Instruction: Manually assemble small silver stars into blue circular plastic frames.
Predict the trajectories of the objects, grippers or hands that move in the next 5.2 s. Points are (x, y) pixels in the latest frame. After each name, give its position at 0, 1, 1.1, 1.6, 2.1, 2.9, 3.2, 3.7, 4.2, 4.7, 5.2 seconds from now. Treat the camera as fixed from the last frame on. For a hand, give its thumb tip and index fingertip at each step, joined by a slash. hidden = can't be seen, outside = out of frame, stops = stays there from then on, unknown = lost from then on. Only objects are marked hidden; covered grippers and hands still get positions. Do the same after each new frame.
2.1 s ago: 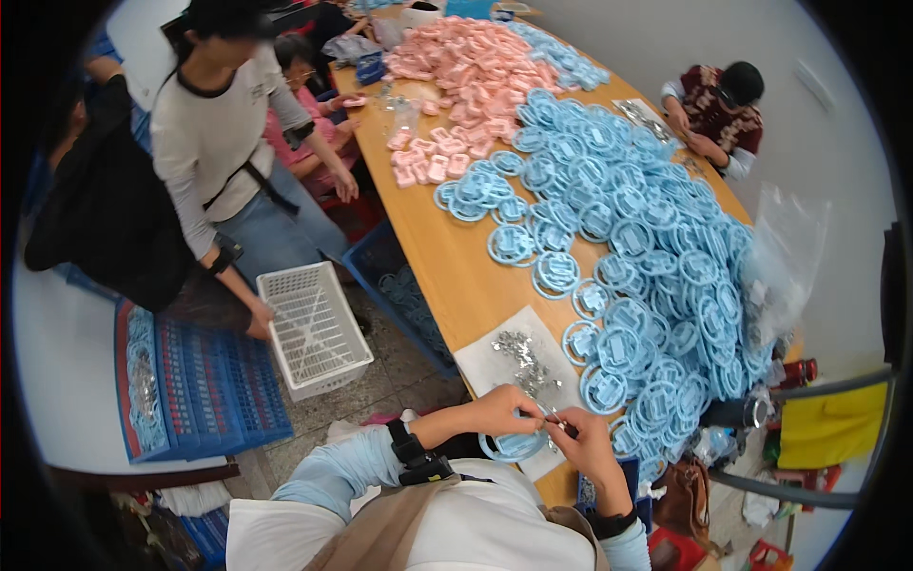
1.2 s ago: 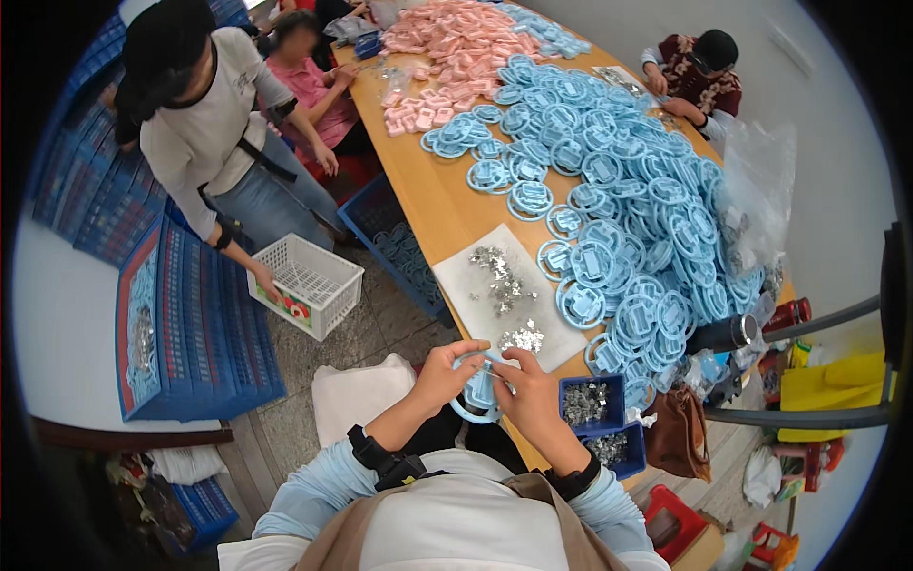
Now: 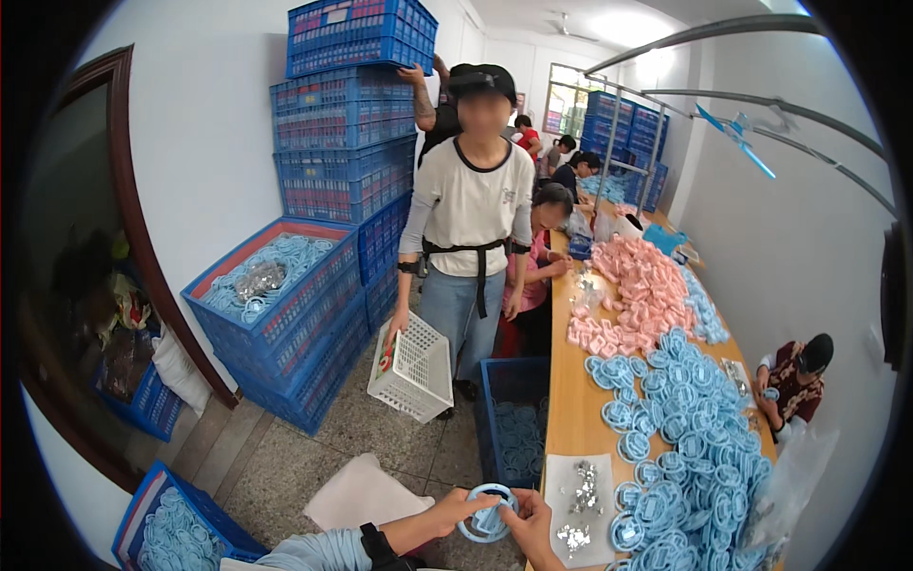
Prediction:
light blue circular plastic frame: (486, 512) outside (535, 562) (495, 458) hidden hidden hidden hidden hidden hidden hidden
pink plastic stool with white seat pad: (364, 501) (364, 501) (364, 501) (364, 501) (364, 501) (341, 537) (323, 564) outside outside outside outside
large blue plastic crate partly filled with frames: (514, 421) (514, 421) (514, 421) (514, 421) (514, 421) (531, 424) (521, 422) (500, 429) (511, 440) stops
left hand: (495, 498)/(498, 503) (427, 478)/(427, 484) (416, 478)/(418, 483) (382, 492)/(384, 497) (411, 505)/(407, 500) (384, 544)/(375, 523) outside/(349, 566) outside outside (368, 550)/(364, 553) outside
right hand: (503, 509)/(512, 496) outside/(579, 569) (546, 559)/(557, 556) (502, 463)/(519, 452) (614, 459)/(628, 448) (511, 489)/(518, 480) (507, 491)/(513, 481) (492, 496)/(501, 490) (501, 502)/(501, 497) (492, 549)/(498, 545) outside

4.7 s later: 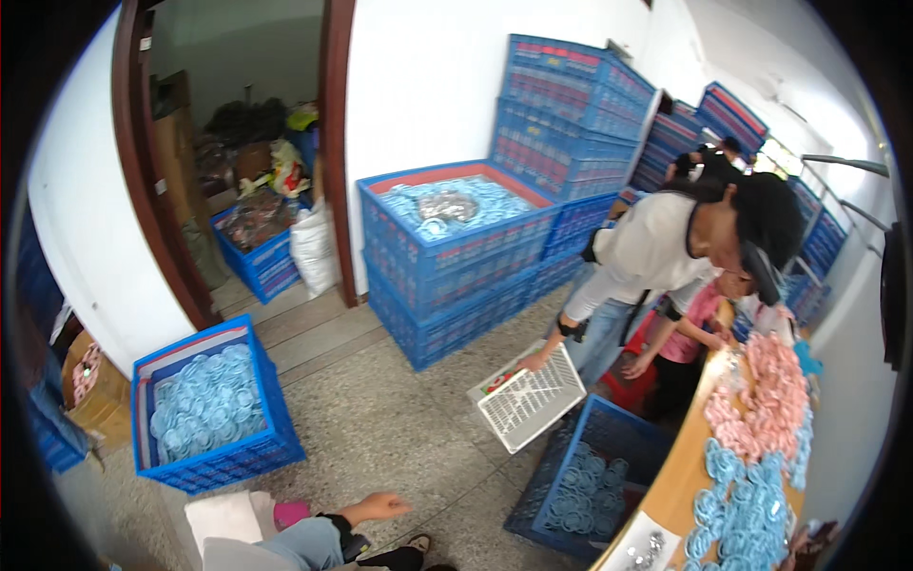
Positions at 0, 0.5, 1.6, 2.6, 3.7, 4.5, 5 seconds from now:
left hand: (406, 508)/(397, 506) (299, 531)/(304, 530) (452, 446)/(447, 443) (507, 538)/(507, 532) outside outside unknown
right hand: (508, 569)/(514, 569) outside outside outside unknown

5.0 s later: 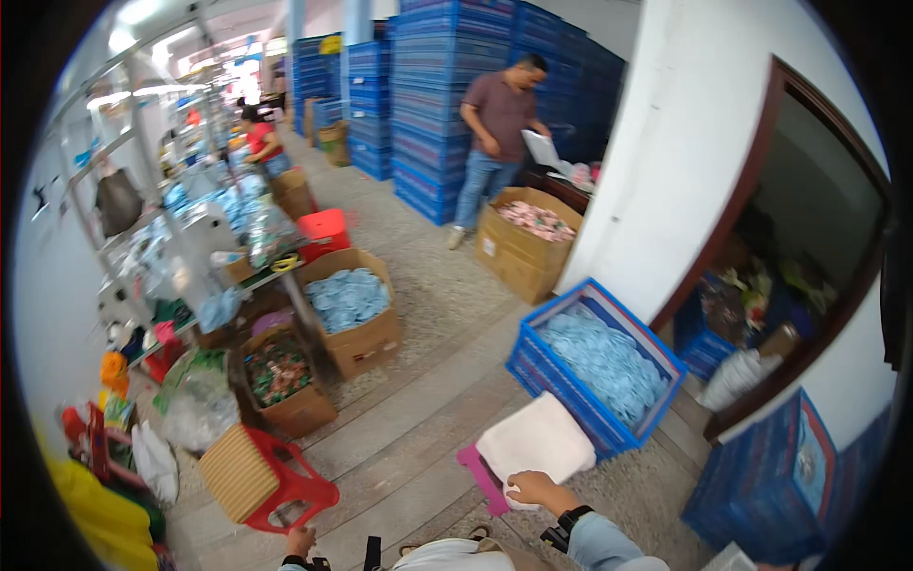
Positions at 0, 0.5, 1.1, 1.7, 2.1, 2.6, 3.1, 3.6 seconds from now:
right hand: (507, 495)/(510, 488) (576, 537)/(580, 542) outside outside outside outside (683, 528)/(682, 530) (721, 429)/(717, 430)

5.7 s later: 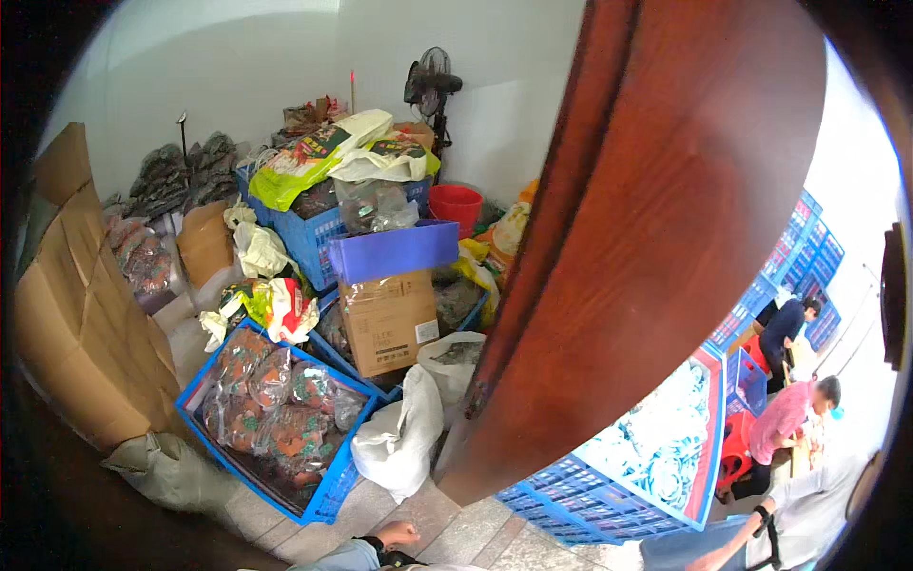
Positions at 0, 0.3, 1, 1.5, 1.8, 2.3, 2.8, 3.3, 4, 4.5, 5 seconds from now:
left hand: (418, 535)/(410, 536) (378, 542)/(367, 546) (362, 449)/(352, 454) (413, 472)/(408, 469) (434, 511)/(428, 506) (474, 529)/(470, 521) outside outside outside outside outside

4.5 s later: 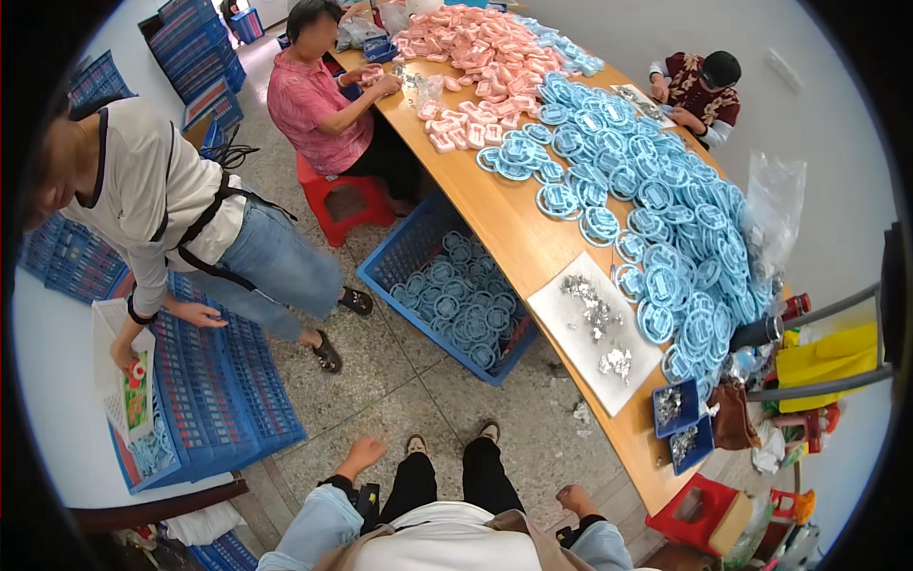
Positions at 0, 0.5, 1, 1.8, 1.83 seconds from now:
left hand: (385, 447)/(379, 446) (392, 468)/(385, 466) (342, 488)/(337, 490) (342, 470)/(338, 473) (340, 471)/(334, 474)
right hand: (554, 495)/(557, 496) (541, 448)/(543, 447) (534, 451)/(537, 449) (522, 455)/(525, 454) (522, 456)/(525, 455)

